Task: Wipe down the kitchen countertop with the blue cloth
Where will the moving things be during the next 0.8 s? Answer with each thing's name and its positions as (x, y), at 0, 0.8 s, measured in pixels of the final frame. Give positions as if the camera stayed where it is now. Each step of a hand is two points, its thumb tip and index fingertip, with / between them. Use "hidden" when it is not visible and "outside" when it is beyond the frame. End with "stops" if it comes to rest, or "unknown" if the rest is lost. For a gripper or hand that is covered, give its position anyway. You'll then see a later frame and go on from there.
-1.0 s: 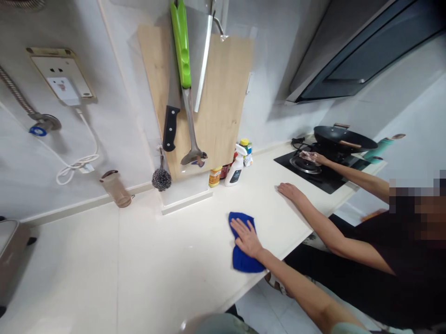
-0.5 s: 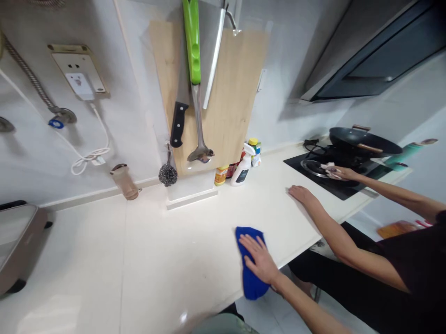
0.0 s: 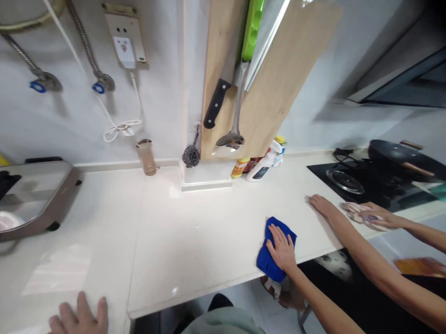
blue cloth: (276, 249) (205, 258)
right hand: (269, 240)/(269, 226) (196, 253)/(195, 233)

